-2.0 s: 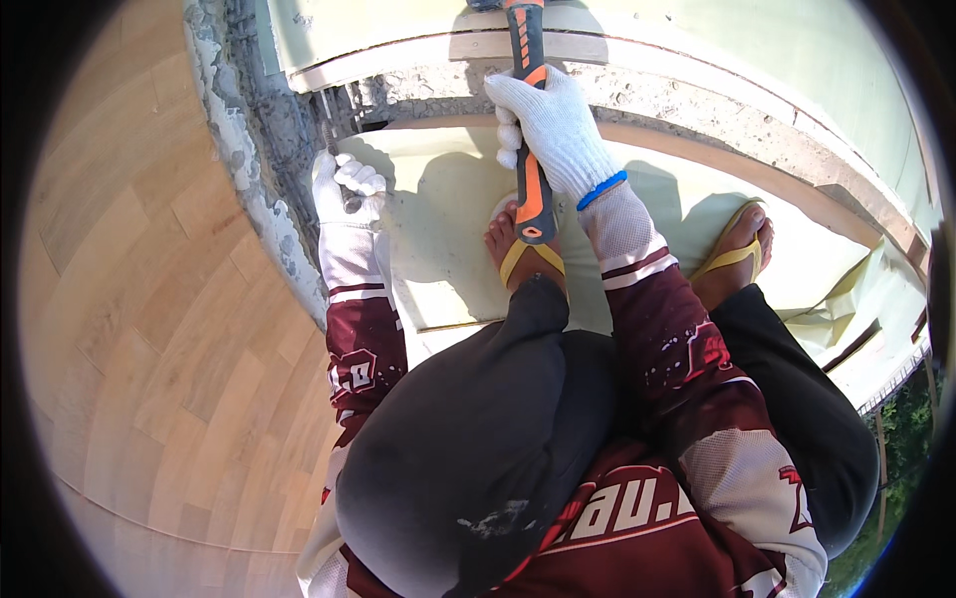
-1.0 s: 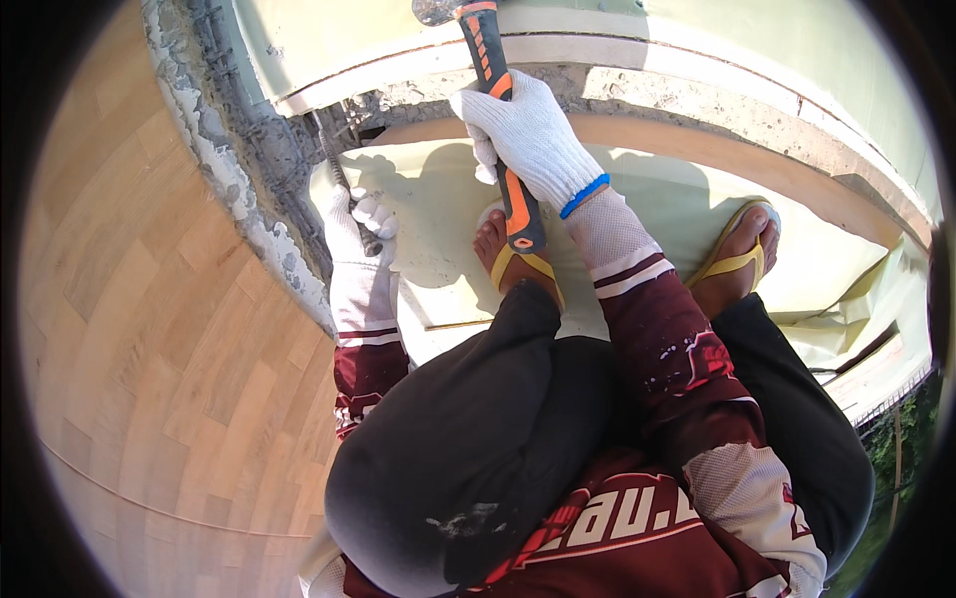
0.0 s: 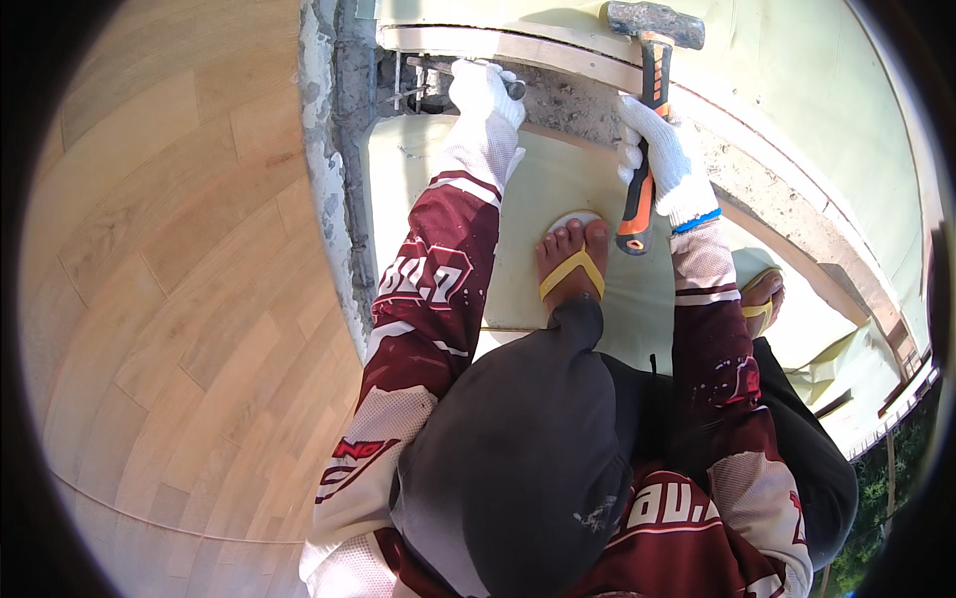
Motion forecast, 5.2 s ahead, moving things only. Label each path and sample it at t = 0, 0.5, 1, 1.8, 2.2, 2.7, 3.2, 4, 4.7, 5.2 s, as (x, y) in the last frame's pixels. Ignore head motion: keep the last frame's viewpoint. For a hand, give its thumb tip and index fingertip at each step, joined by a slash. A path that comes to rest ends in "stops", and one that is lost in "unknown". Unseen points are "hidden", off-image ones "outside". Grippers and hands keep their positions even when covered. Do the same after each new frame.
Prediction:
sledgehammer with orange and black handle: (654, 105) (649, 107) (692, 144) (703, 87) (784, 125) (698, 219) (628, 222) (691, 238) (672, 223) (654, 196)
steel rebar chisel: (466, 75) (464, 75) (480, 95) (249, 73) (539, 107) (486, 89) (484, 86) (482, 80) (467, 79) (464, 73)
left hand: (464, 69)/(481, 67) (464, 67)/(476, 64) (481, 83)/(491, 82) (185, 62)/(215, 94) (580, 117)/(575, 95) (536, 111)/(528, 96) (514, 101)/(504, 92) (511, 98)/(504, 84) (502, 88)/(491, 75) (504, 86)/(491, 74)
right hand: (623, 103)/(630, 124) (616, 99)/(623, 119) (658, 123)/(656, 148) (705, 43)/(687, 41) (785, 85)/(773, 98) (688, 193)/(680, 202) (619, 199)/(609, 208) (693, 213)/(675, 224) (671, 189)/(651, 198) (650, 170)/(633, 176)

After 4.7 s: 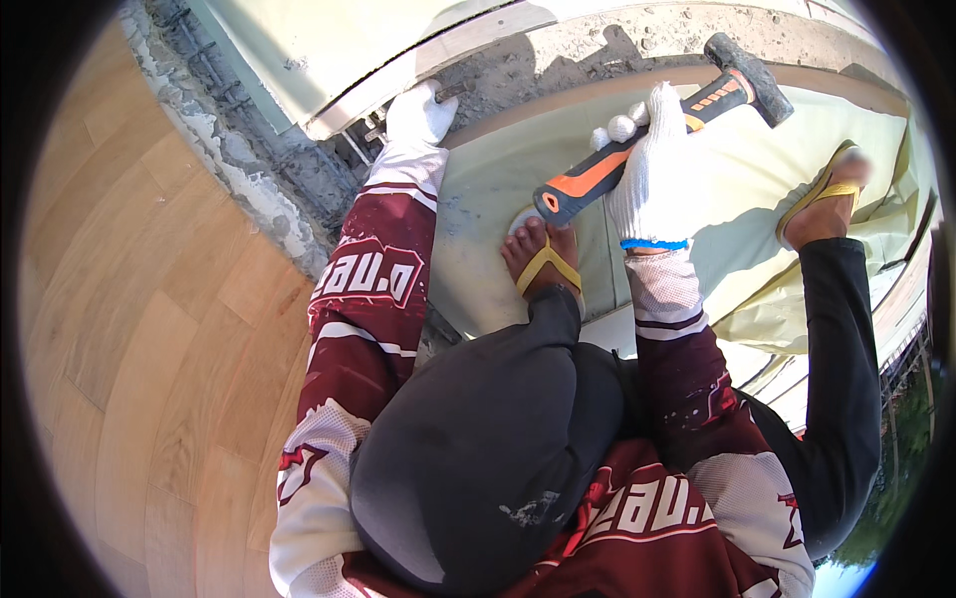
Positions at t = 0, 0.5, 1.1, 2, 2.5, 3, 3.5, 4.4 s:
sledgehammer with orange and black handle: (684, 123) (649, 106) (620, 101) (556, 122) (586, 103) (534, 130) (529, 146) (642, 115)
steel rebar chisel: (418, 111) (412, 108) (435, 119) (413, 113) (436, 109) (419, 106) (420, 117) (469, 112)
left hand: (453, 97)/(437, 93) (453, 94)/(436, 91) (470, 105)/(458, 105) (440, 97)/(427, 105) (467, 90)/(448, 92) (450, 91)/(431, 96) (457, 102)/(437, 108) (511, 85)/(494, 93)
right hand: (659, 88)/(647, 110) (626, 82)/(616, 99) (595, 81)/(597, 96) (520, 114)/(525, 132) (553, 93)/(560, 110) (497, 134)/(511, 148) (501, 156)/(516, 166) (618, 92)/(622, 108)

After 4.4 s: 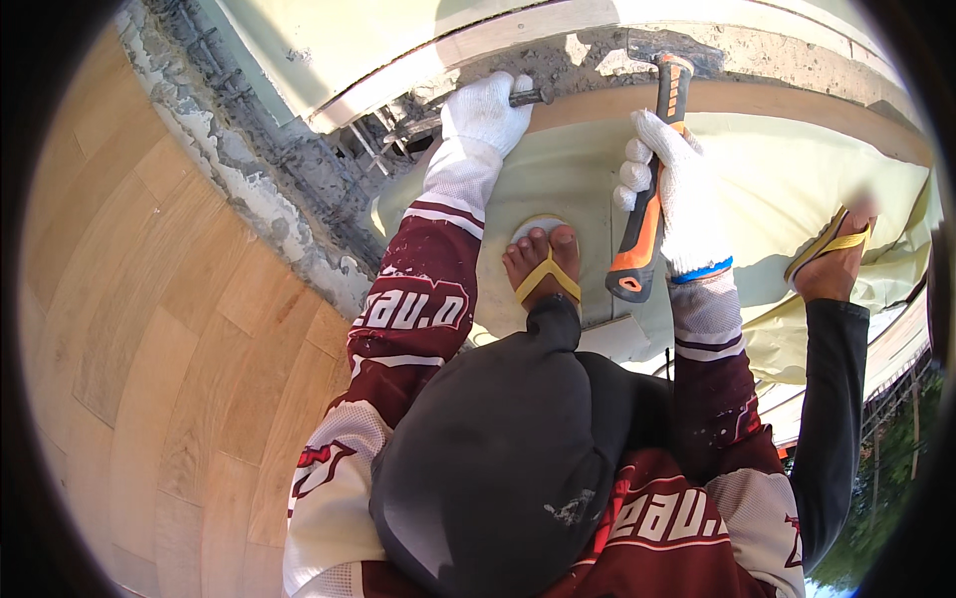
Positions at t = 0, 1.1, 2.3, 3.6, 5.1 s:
sledgehammer with orange and black handle: (665, 142) (712, 153) (608, 184) (571, 192) (708, 177)
steel rebar chisel: (481, 111) (465, 111) (461, 118) (456, 121) (459, 156)
left hand: (528, 86)/(509, 91) (502, 90)/(491, 92) (504, 106)/(484, 97) (491, 108)/(475, 99) (483, 122)/(478, 141)
right hand: (643, 115)/(644, 131) (697, 139)/(681, 134) (583, 177)/(586, 197) (538, 205)/(549, 210) (659, 194)/(654, 182)

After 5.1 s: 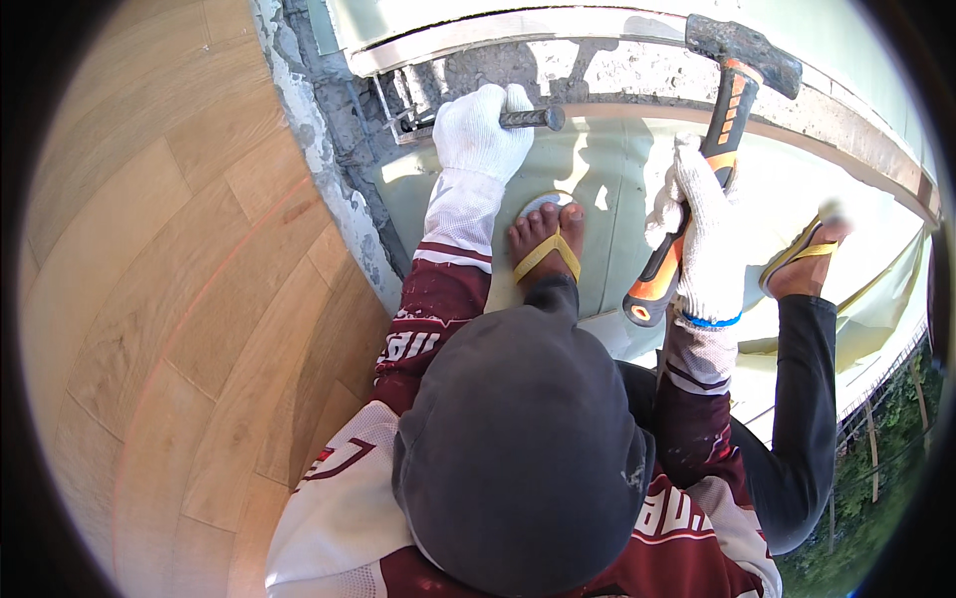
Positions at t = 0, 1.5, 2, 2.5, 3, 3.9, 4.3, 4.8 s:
sledgehammer with orange and black handle: (717, 149) (518, 152) (924, 247) hidden (824, 155) (553, 182) (864, 179) (851, 160)
steel rebar chisel: (490, 120) (428, 108) (419, 99) (430, 109) (437, 113) (431, 120) (432, 114) (432, 111)
left hand: (520, 93)/(510, 110) (439, 77)/(436, 100) (435, 75)/(428, 89) (450, 81)/(440, 95) (463, 83)/(450, 101) (457, 89)/(440, 114) (462, 83)/(442, 106) (459, 83)/(438, 107)
right hand: (679, 158)/(671, 154) (518, 185)/(541, 170) (844, 64)/(834, 107) unknown

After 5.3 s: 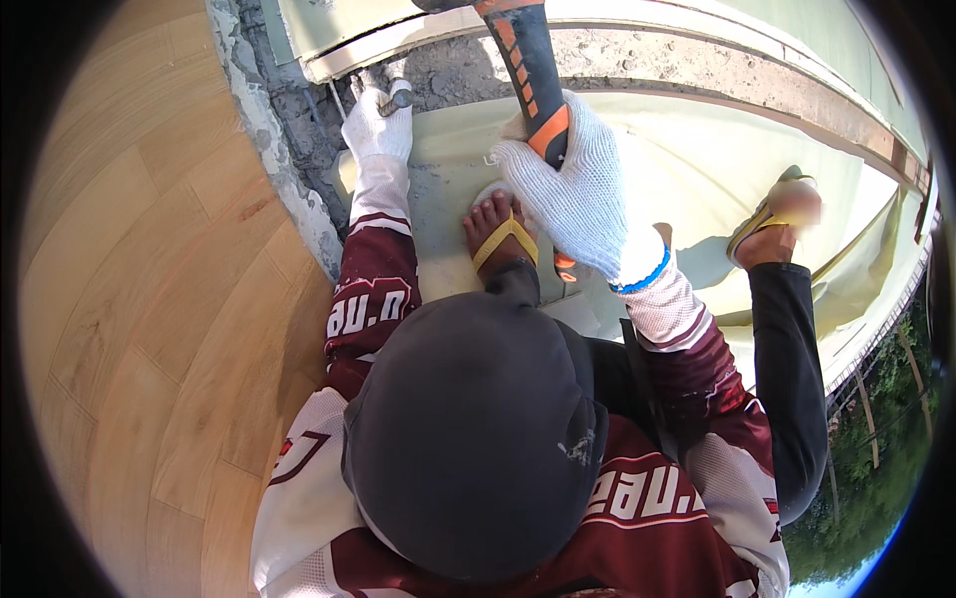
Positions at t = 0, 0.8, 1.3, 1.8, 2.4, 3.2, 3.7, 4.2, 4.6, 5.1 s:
sledgehammer with orange and black handle: (541, 105) (607, 127) stops
steel rebar chisel: (385, 111) (496, 88) (423, 98) (420, 90) (419, 92) (454, 90) (426, 93) (425, 108) (419, 100) (430, 112)
left hand: (401, 87)/(389, 112) (552, 72)/(528, 78) (463, 78)/(447, 82) (461, 68)/(449, 57) (464, 68)/(453, 75) (489, 80)/(479, 73) (469, 85)/(462, 81) (465, 95)/(455, 100) (463, 85)/(449, 82) (473, 98)/(461, 93)
right hand: (499, 163)/(528, 141) (585, 142)/(594, 153) (577, 149)/(587, 155) stops

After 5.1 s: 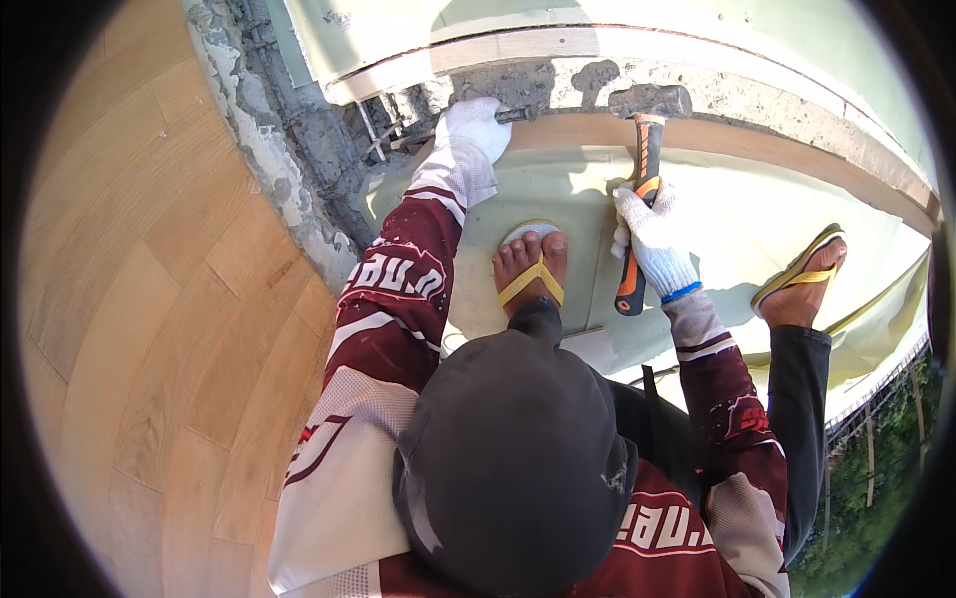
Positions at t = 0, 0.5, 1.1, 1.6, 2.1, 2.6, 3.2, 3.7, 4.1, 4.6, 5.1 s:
sledgehammer with orange and black handle: (647, 176) (646, 176) (649, 176) (645, 177) (647, 176) (645, 177) (646, 177) (865, 245) (617, 206) (627, 198) (855, 262)
steel rebar chisel: (463, 129) (496, 120) (455, 126) (478, 125) (489, 117) (463, 133) stops
left hand: (509, 117)/(496, 108) (532, 118)/(524, 107) (491, 111)/(481, 116) (527, 124)/(517, 116) (537, 115)/(527, 102) (507, 129)/(491, 121) (507, 123)/(487, 113) (505, 125)/(486, 111) (500, 128)/(477, 113) (498, 127)/(478, 113) (493, 138)/(475, 116)
right hand: (618, 195)/(623, 200) (622, 190)/(626, 196) (620, 191)/(626, 201) (618, 191)/(623, 203) (619, 192)/(622, 198) (615, 191)/(625, 202) (617, 179)/(619, 192) (871, 212)/(860, 223) (598, 212)/(599, 221) (657, 173)/(648, 194) (863, 222)/(854, 235)

